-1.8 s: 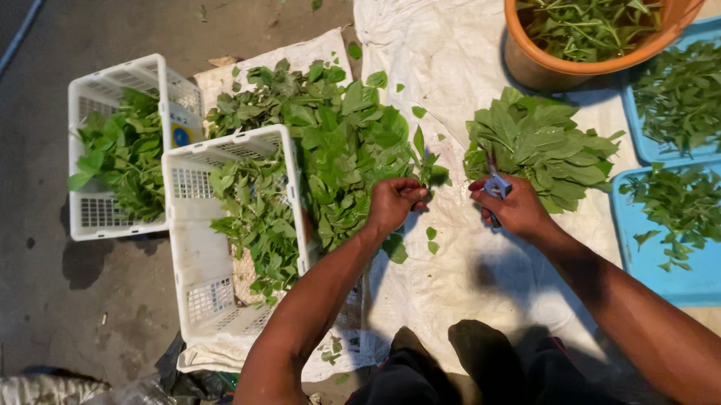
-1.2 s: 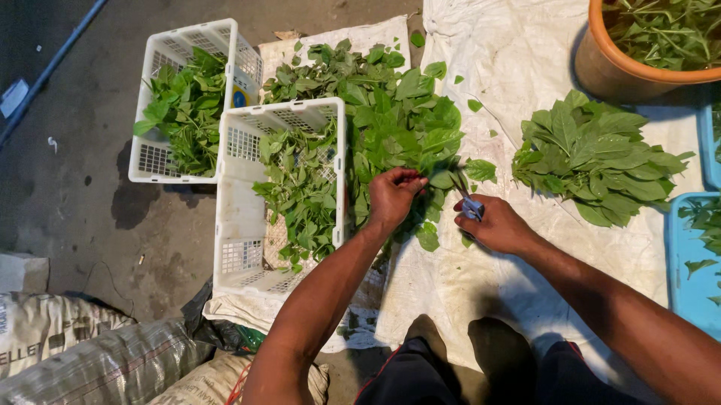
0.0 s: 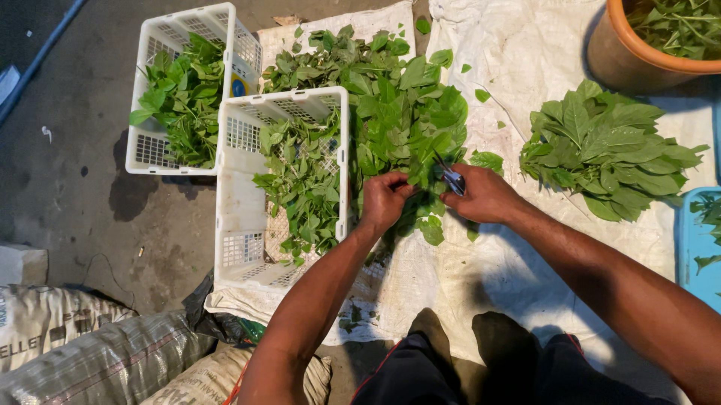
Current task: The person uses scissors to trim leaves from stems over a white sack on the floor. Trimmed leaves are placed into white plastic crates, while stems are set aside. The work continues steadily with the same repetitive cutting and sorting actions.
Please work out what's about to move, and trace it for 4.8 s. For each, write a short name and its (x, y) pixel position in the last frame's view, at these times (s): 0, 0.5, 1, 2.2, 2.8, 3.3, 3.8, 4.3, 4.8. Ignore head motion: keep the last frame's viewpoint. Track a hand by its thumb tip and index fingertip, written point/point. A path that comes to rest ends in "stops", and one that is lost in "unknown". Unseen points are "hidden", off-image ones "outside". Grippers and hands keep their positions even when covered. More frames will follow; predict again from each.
blue-handled scissors: (453, 180) (461, 193) (452, 185) (459, 185) (475, 188) (536, 184) outside (618, 152) (595, 179)
green leafy sprig: (428, 175) (428, 179) (430, 187) (428, 193) (449, 186) (499, 181) hidden hidden hidden
green leafy sprig: hidden hidden hidden hidden hidden hidden hidden (579, 155) (549, 165)
left hand: (414, 187)/(413, 179) (412, 188)/(410, 181) (414, 195)/(410, 186) (414, 206)/(414, 199) (441, 192)/(444, 189) (492, 200)/(492, 183) (502, 208)/(501, 197) (494, 210)/(492, 201) (533, 198)/(531, 201)
right hand: (445, 199)/(452, 185) (454, 211)/(463, 202) (449, 203)/(457, 198) (468, 198)/(465, 190) (454, 200)/(452, 199) (510, 185)/(509, 186) (681, 80)/(677, 70) (587, 150)/(591, 157) (558, 180)/(565, 184)

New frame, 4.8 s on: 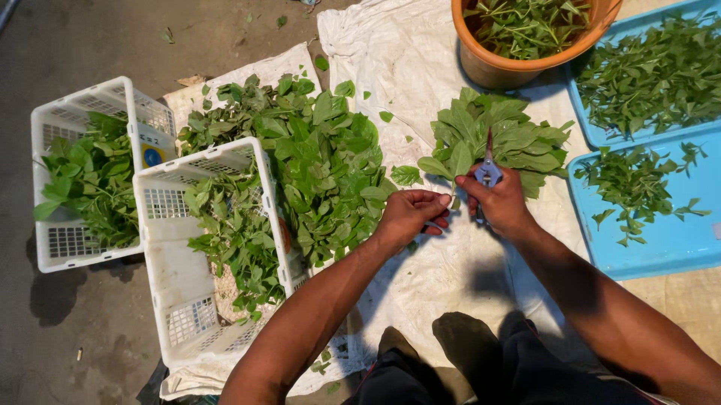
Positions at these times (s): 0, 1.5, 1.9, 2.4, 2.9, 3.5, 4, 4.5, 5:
blue-handled scissors: (488, 172) (398, 206) (379, 204) (383, 194) (389, 199) (415, 203) (547, 79) (504, 142) (457, 179)
green leafy sprig: (449, 169) (344, 214) (337, 206) (344, 192) (355, 201) (394, 218) hidden hidden hidden
green leafy sprig: hidden hidden hidden hidden hidden hidden hidden (475, 159) (432, 174)
left hand: (445, 200)/(446, 203) (345, 209)/(344, 198) (351, 209)/(351, 205) (349, 212)/(351, 208) (351, 219)/(356, 211) (392, 229)/(399, 227) (411, 229)/(415, 223) (407, 229)/(409, 223) (418, 209)/(420, 199)
right hand: (459, 180)/(466, 182) (404, 228)/(405, 216) (387, 226)/(387, 214) (392, 217)/(395, 207) (403, 212)/(389, 200) (397, 220)/(399, 215) (512, 85)/(516, 87) (478, 153)/(485, 157) (431, 195)/(430, 193)

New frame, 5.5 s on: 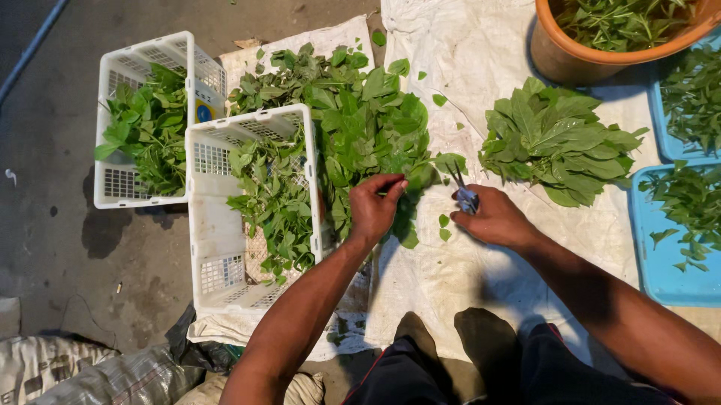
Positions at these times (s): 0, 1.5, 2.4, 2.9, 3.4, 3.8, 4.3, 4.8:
blue-handled scissors: (465, 198) (512, 195) (594, 195) (497, 190) (521, 192) (497, 195) (489, 198) (477, 194)
green leafy sprig: (418, 178) (471, 212) hidden hidden hidden hidden hidden hidden
green leafy sprig: hidden hidden (486, 155) (461, 178) (468, 191) (466, 195) (456, 191) (448, 187)
left hand: (404, 183)/(401, 176) (453, 222)/(453, 210) (470, 157)/(470, 159) (447, 187)/(452, 182) (455, 217)/(454, 209) (454, 215)/(449, 193) (441, 211)/(433, 192) (442, 211)/(433, 188)
right hand: (455, 216)/(457, 202) (491, 203)/(491, 206) (564, 198)/(563, 195) (478, 197)/(473, 196) (505, 190)/(497, 176) (468, 208)/(473, 194) (465, 210)/(462, 204) (454, 204)/(452, 203)

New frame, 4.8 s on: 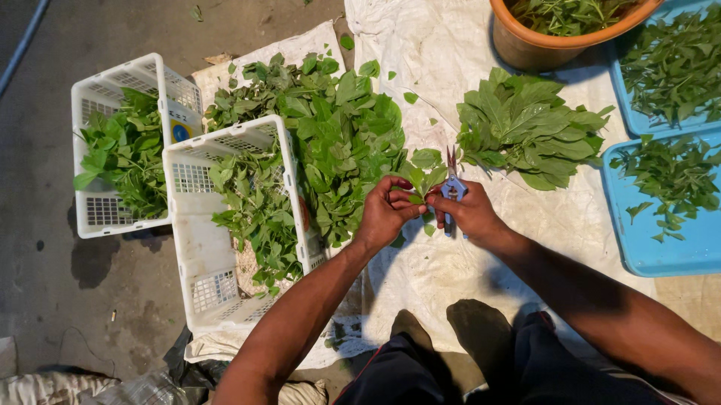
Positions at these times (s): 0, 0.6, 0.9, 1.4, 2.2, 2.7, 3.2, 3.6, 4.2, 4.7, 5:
blue-handled scissors: (453, 187) (455, 183) (430, 221) (424, 220) (421, 218) (426, 219) (437, 189) (447, 185) (445, 195) (419, 198) (433, 206)
green leafy sprig: (425, 183) (410, 178) (402, 171) (390, 179) (385, 176) (381, 176) (395, 189) (416, 189) (398, 183) (400, 189) (395, 197)
left hand: (422, 207)/(411, 186) (408, 193)/(401, 174) (402, 186)/(395, 168) (402, 185)/(394, 168) (398, 187)/(389, 167) (395, 186)/(384, 165) (402, 204)/(393, 168) (411, 221)/(394, 172) (405, 201)/(405, 199) (392, 201)/(390, 194) (386, 200)/(385, 192)
right hand: (432, 199)/(430, 198) (442, 184)/(431, 183) (430, 207)/(417, 229) (423, 206)/(413, 230) (417, 205)/(411, 230) (417, 201)/(413, 226) (414, 200)/(417, 199) (422, 195)/(424, 189) (422, 207)/(420, 188) (421, 216)/(415, 195) (433, 230)/(425, 215)

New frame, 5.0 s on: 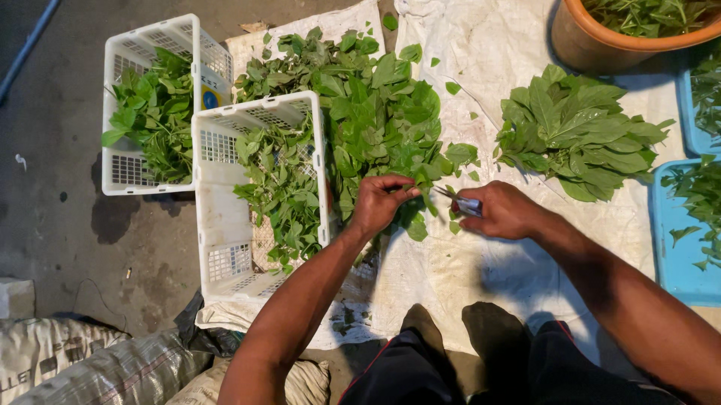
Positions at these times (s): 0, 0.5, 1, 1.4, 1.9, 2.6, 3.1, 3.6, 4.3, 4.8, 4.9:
blue-handled scissors: (466, 205) (468, 213) (528, 223) outside outside (613, 206) (517, 198) (520, 197) (516, 203) (561, 231) (577, 234)
green leafy sprig: (426, 190) (422, 196) (490, 235) (693, 227) (705, 230) hidden hidden hidden hidden hidden hidden
green leafy sprig: hidden hidden hidden hidden hidden (504, 166) (480, 181) (460, 191) (463, 208) (520, 228) (534, 232)
left hand: (416, 192)/(416, 184) (423, 197)/(421, 189) (485, 245)/(484, 229) (457, 212)/(448, 205) (457, 202)/(451, 198) (491, 179)/(492, 174) (466, 188)/(469, 181) (449, 189)/(456, 184) (455, 204)/(461, 204) (510, 231)/(514, 232) (526, 237)/(530, 237)
right hand: (463, 229)/(456, 213) (469, 232)/(469, 220) (505, 235)/(505, 238) (711, 233)/(711, 235) outside (587, 212)/(584, 204) (508, 216)/(509, 197) (520, 210)/(515, 194) (497, 216)/(495, 203) (535, 236)/(534, 235) (548, 237)/(547, 237)

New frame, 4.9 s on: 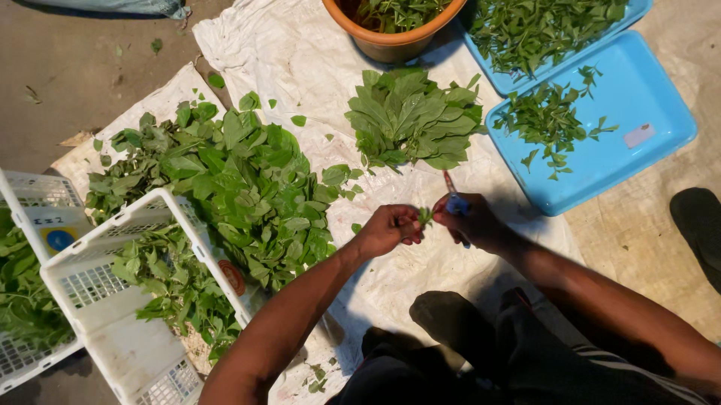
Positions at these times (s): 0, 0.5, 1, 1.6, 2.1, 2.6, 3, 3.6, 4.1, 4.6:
blue-handled scissors: (455, 202) (548, 178) (479, 193) (397, 217) (359, 225) (344, 250) (369, 222) (428, 158) (472, 138) (403, 170)
green leafy sprig: hidden hidden (367, 162) (340, 206) (327, 230) (319, 226) (315, 216) hidden hidden hidden
left hand: (420, 224)/(425, 221) (362, 174)/(360, 169) (363, 174)/(359, 170) (342, 216)/(343, 211) (331, 239)/(333, 232) (320, 232)/(320, 220) (319, 228)/(322, 222) (364, 232)/(369, 224) (355, 174)/(353, 169) (358, 176)/(357, 171)
right hand: (436, 217)/(436, 216) (525, 173)/(521, 172) (457, 201)/(454, 197) (390, 236)/(391, 226) (359, 243)/(365, 233) (339, 277)/(335, 264) (359, 239)/(355, 236) (406, 171)/(410, 169) (444, 148)/(446, 136) (400, 187)/(390, 142)

